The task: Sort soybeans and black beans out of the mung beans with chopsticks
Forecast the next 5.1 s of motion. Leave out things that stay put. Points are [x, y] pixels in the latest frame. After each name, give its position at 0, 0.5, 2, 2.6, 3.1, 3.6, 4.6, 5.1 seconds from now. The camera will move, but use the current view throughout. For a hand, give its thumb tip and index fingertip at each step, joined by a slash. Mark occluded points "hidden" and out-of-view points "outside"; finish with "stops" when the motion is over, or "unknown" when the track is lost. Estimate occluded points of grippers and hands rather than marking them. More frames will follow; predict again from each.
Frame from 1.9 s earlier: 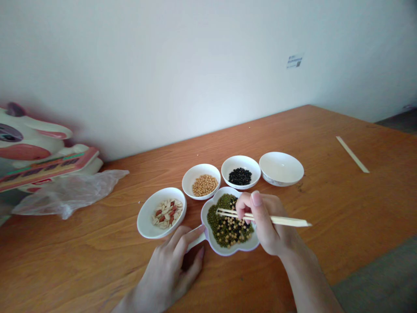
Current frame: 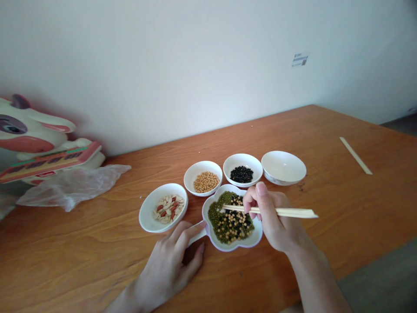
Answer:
pair of wooden chopsticks: [269, 210] [273, 214] [289, 216] [309, 218] [270, 213] [279, 206] [301, 207] [294, 204]
right hand: [256, 188]/[250, 217] [260, 192]/[257, 221] [275, 190]/[261, 219] [296, 191]/[280, 221] [254, 189]/[250, 223] [268, 181]/[259, 215] [287, 178]/[273, 214] [280, 178]/[269, 210]

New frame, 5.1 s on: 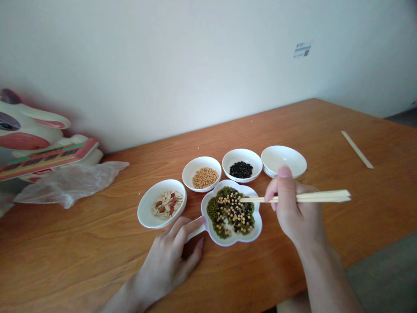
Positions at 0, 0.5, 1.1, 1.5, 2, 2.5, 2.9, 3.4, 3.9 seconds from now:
pair of wooden chopsticks: [294, 198] [279, 201] [275, 201] [273, 202] [288, 207] [272, 207] [278, 209] [280, 213] [267, 210]
right hand: [280, 172]/[268, 205] [271, 175]/[257, 208] [273, 176]/[254, 208] [268, 178]/[255, 210] [284, 179]/[261, 214] [262, 181]/[251, 212] [267, 183]/[255, 214] [270, 187]/[256, 216] [255, 186]/[247, 214]

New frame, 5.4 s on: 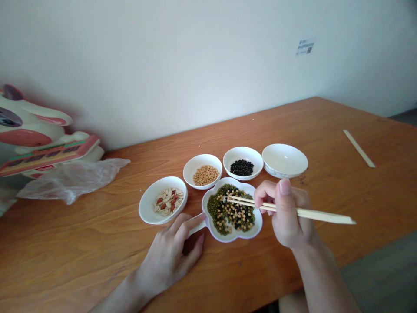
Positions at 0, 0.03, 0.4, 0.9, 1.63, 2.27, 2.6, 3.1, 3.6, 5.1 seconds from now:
pair of wooden chopsticks: [288, 210] [289, 211] [294, 209] [266, 197] [269, 195] [272, 207] [266, 206] [264, 203] [265, 202] [274, 208]
right hand: [280, 184]/[261, 213] [282, 184]/[261, 213] [300, 180]/[260, 207] [276, 169]/[240, 197] [270, 168]/[243, 192] [264, 182]/[250, 210] [252, 183]/[246, 208] [253, 179]/[245, 206] [253, 178]/[246, 206] [264, 184]/[253, 211]

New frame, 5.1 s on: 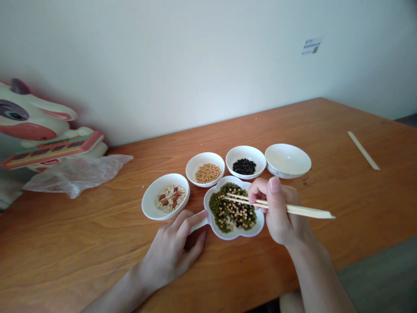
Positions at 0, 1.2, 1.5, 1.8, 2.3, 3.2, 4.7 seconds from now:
pair of wooden chopsticks: [278, 207] [274, 204] [278, 204] [291, 209] [281, 210] [274, 199] [275, 200]
right hand: [269, 182]/[256, 209] [262, 179]/[253, 207] [266, 179]/[255, 209] [283, 182]/[262, 210] [293, 184]/[251, 205] [274, 173]/[246, 195] [264, 175]/[250, 199]

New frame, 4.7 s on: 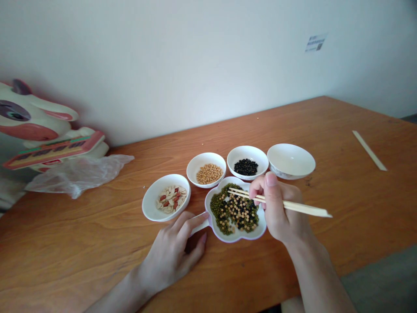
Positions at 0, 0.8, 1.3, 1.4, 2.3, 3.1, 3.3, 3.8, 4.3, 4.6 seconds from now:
pair of wooden chopsticks: [278, 203] [321, 208] [292, 209] [284, 205] [277, 203] [321, 208] [310, 205] [297, 210] [286, 203] [283, 199]
right hand: [267, 177]/[252, 201] [326, 173]/[278, 197] [286, 181]/[261, 204] [273, 181]/[256, 205] [266, 179]/[252, 202] [328, 175]/[279, 196] [312, 173]/[272, 195] [292, 182]/[264, 205] [281, 177]/[260, 204] [277, 173]/[259, 202]

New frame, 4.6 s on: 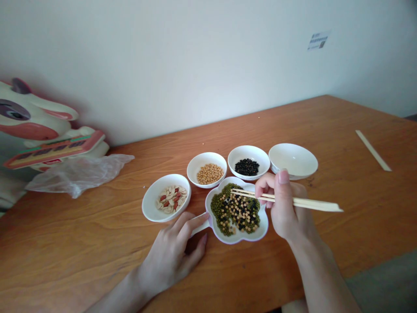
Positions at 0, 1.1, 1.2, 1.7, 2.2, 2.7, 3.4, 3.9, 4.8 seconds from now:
pair of wooden chopsticks: [285, 200] [287, 200] [287, 201] [282, 198] [288, 202] [280, 201] [283, 200] [293, 204] [280, 205]
right hand: [279, 174]/[260, 203] [282, 173]/[260, 203] [283, 173]/[261, 203] [272, 172]/[257, 202] [281, 175]/[260, 203] [272, 174]/[255, 203] [275, 173]/[259, 204] [291, 175]/[262, 206] [283, 175]/[250, 200]

